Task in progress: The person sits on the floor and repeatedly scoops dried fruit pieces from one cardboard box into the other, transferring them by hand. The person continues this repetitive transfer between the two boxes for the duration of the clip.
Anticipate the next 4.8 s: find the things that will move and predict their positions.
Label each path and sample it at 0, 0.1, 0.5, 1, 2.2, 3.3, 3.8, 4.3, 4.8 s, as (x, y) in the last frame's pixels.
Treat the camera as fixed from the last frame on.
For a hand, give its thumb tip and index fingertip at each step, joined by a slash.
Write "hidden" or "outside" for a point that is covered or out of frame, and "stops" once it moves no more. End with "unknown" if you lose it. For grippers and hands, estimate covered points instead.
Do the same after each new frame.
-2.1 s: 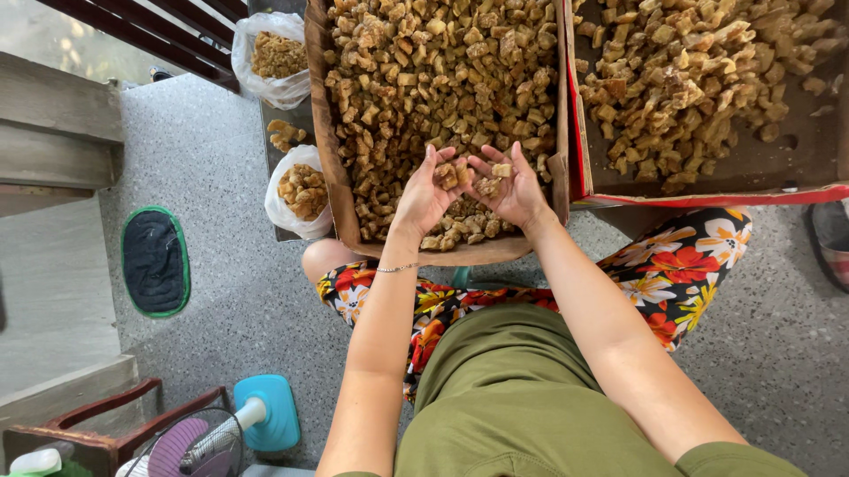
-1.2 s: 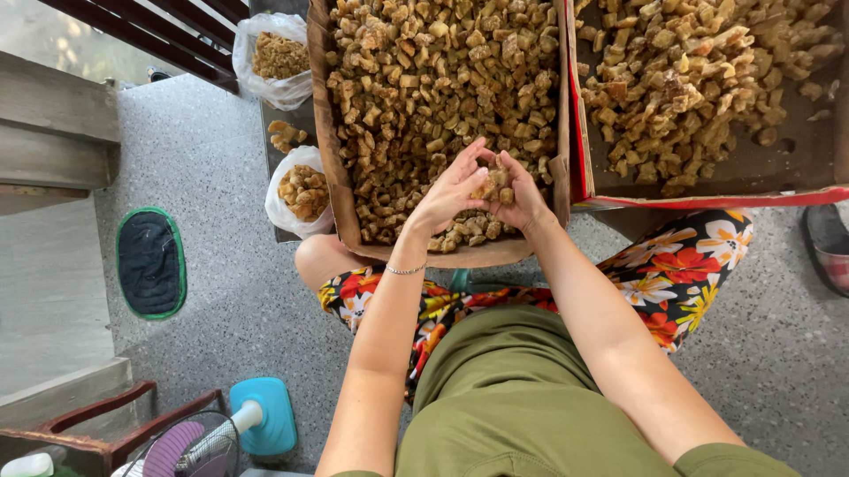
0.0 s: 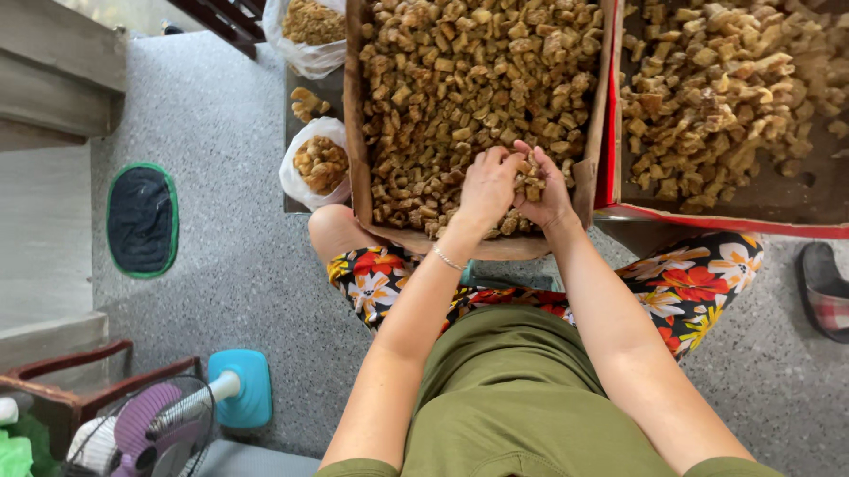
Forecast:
handful of dried fruit pieces: (528, 180) (532, 179) hidden hidden (529, 173) (511, 176) (513, 174) (529, 177) (762, 72)
left hand: (510, 173)/(520, 154) (516, 176)/(523, 158) (533, 179)/(531, 165) (536, 182)/(536, 166) (471, 191)/(470, 176) (487, 171)/(501, 147) (491, 182)/(511, 133) (477, 194)/(478, 166) (497, 216)/(493, 179)
right hand: (539, 148)/(519, 142) (536, 151)/(517, 144) (538, 152)/(514, 150) (541, 151)/(517, 150) (546, 144)/(529, 142) (539, 146)/(509, 145) (547, 145)/(506, 144) (543, 143)/(531, 140) (796, 33)/(827, 2)

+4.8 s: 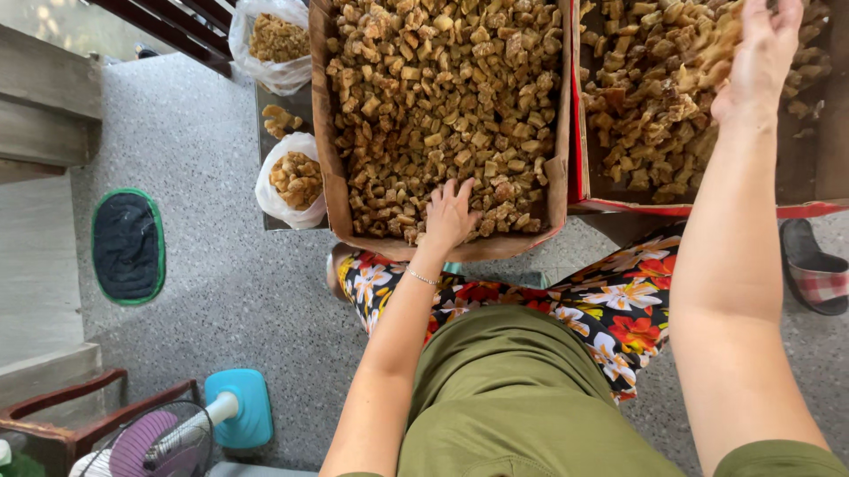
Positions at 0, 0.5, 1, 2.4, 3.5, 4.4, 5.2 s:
handful of dried fruit pieces: hidden hidden hidden (527, 176) (510, 175) (505, 172) (496, 159)
left hand: (479, 216)/(471, 179) (493, 191)/(491, 169) (470, 189)/(478, 168) (456, 154)/(443, 122) (480, 176)/(476, 166) (481, 158)/(493, 138) (472, 150)/(479, 145)
right hand: (743, 16)/outside (529, 131)/(527, 123) (503, 165)/(503, 154) (528, 147)/(516, 151) (524, 142)/(504, 144) (528, 136)/(490, 135) (541, 136)/(496, 132)

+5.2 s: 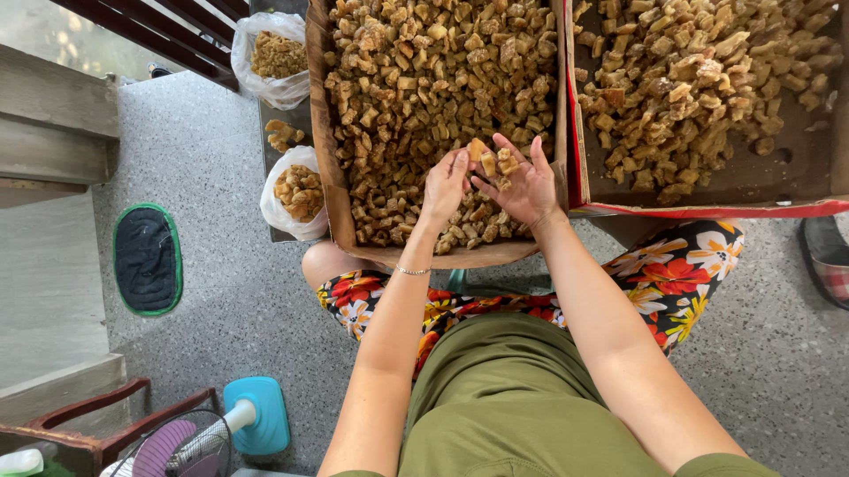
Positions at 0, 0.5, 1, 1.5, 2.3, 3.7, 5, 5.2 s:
handful of dried fruit pieces: (496, 163) (535, 159) (528, 162) (498, 173) (502, 175) (484, 194) (505, 172) (505, 175)
left hand: (471, 155)/(479, 149) (517, 228)/(525, 220) (478, 209)/(481, 195) (451, 158)/(474, 155) (484, 157)/(491, 155) (472, 166)/(464, 169) (458, 209)/(451, 176) (460, 214)/(456, 182)
right hand: (542, 138)/(496, 135) (552, 135)/(531, 131) (546, 138)/(528, 136) (518, 144)/(492, 142) (521, 142)/(489, 145) (479, 167)/(473, 164) (513, 153)/(506, 149) (512, 155)/(508, 149)

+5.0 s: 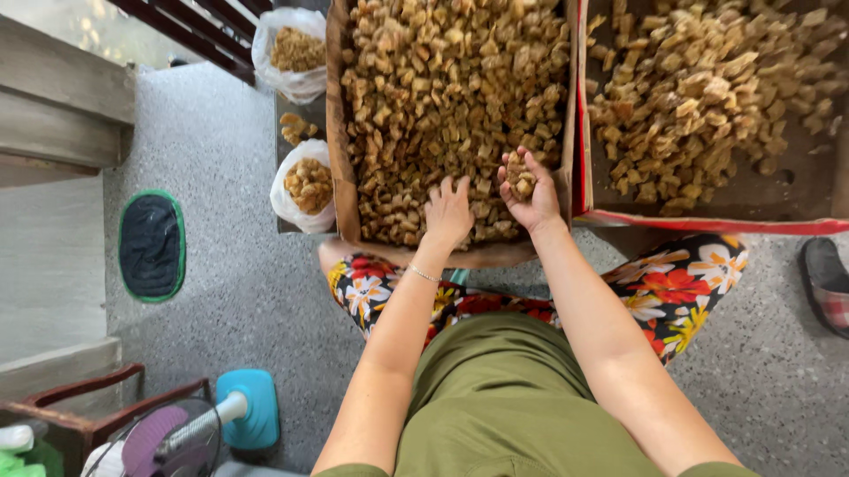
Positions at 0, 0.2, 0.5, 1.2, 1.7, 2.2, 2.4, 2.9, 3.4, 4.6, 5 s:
handful of dried fruit pieces: (520, 176) (519, 179) (544, 166) hidden hidden hidden hidden hidden hidden hidden hidden
handful of dried fruit pieces: hidden hidden hidden hidden (534, 163) (542, 165) (532, 162) (522, 167) (537, 178) (531, 180) (530, 186)
left hand: (471, 210)/(466, 177) (472, 215)/(469, 183) (493, 206)/(480, 175) (525, 169)/(521, 160) (527, 179)/(539, 135) (534, 172)/(533, 152) (527, 162)/(517, 151) (512, 161)/(517, 149) (512, 187)/(509, 153) (524, 170)/(522, 160) (530, 165)/(536, 157)
right hand: (529, 157)/(522, 153) (528, 159)/(524, 153) (559, 140)/(542, 136) (799, 60)/(832, 47) (572, 140)/(536, 136) (568, 144)/(535, 140) (551, 151)/(534, 146) (546, 158)/(535, 152) (551, 150)/(530, 145) (556, 150)/(520, 150) (559, 147)/(522, 150)

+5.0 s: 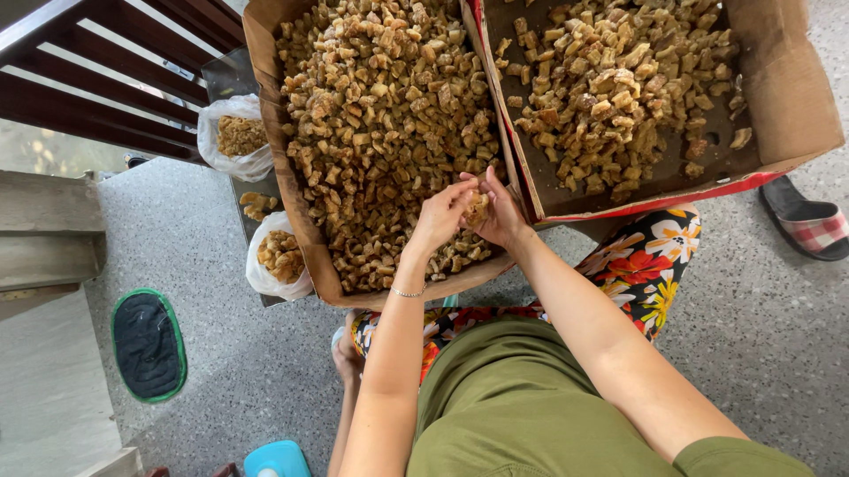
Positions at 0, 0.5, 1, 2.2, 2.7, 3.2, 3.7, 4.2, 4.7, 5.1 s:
handful of dried fruit pieces: (476, 208) (485, 199) (483, 197) (478, 204) (554, 130) hidden hidden hidden hidden hidden
handful of dried fruit pieces: hidden hidden hidden hidden hidden (440, 203) (475, 206) (474, 210) (491, 183) (618, 119)
left hand: (469, 191)/(474, 181) (455, 214)/(452, 193) (461, 235)/(455, 214) (450, 214)/(428, 192) (441, 249)/(433, 226) (441, 203)/(449, 184) (474, 213)/(472, 183) (475, 196)/(473, 187) (470, 163)/(473, 140) (482, 226)/(479, 185)
right hand: (493, 167)/(462, 177) (501, 168)/(477, 173) (502, 168)/(477, 175) (496, 170)/(471, 176) (567, 102)/(564, 93) (509, 146)/(500, 140) (495, 178)/(470, 186) (485, 177)/(462, 188) (510, 147)/(477, 154) (664, 100)/(627, 76)

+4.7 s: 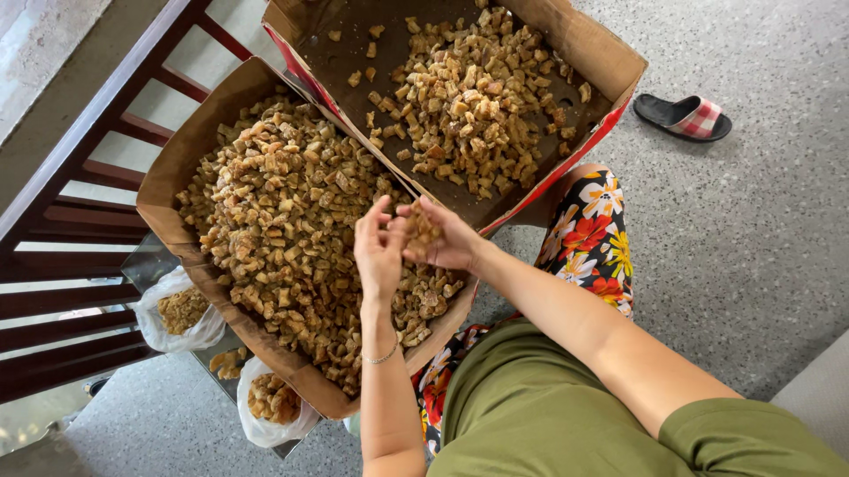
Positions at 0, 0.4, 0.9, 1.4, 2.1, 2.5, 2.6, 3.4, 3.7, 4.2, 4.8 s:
handful of dried fruit pieces: (423, 232) (491, 137) (507, 130) (504, 136) (503, 145) (499, 155) (495, 157) (489, 162) (492, 169) (477, 187) (477, 185)
small handful of dried fruit pieces: hidden hidden (409, 278) (404, 256) (403, 255) (394, 254) (398, 251) (411, 253) (420, 244) (424, 218) (453, 176)
left hand: (396, 224)/(390, 206) (439, 269)/(418, 236) (404, 263)/(403, 254) (392, 239)/(400, 225) (375, 238)/(402, 233) (371, 234)/(387, 229) (380, 232)/(391, 224) (383, 226)/(402, 238) (406, 223)/(414, 212) (407, 198)/(422, 192) (452, 173)/(456, 161)
right hand: (422, 197)/(399, 215) (515, 109)/(478, 105) (528, 107)/(503, 91) (528, 109)/(503, 101) (531, 114)/(502, 113) (524, 125)/(500, 128) (519, 127)/(496, 131) (511, 130)/(490, 133) (513, 140)/(493, 142) (498, 161)/(479, 163) (492, 156)/(471, 157)

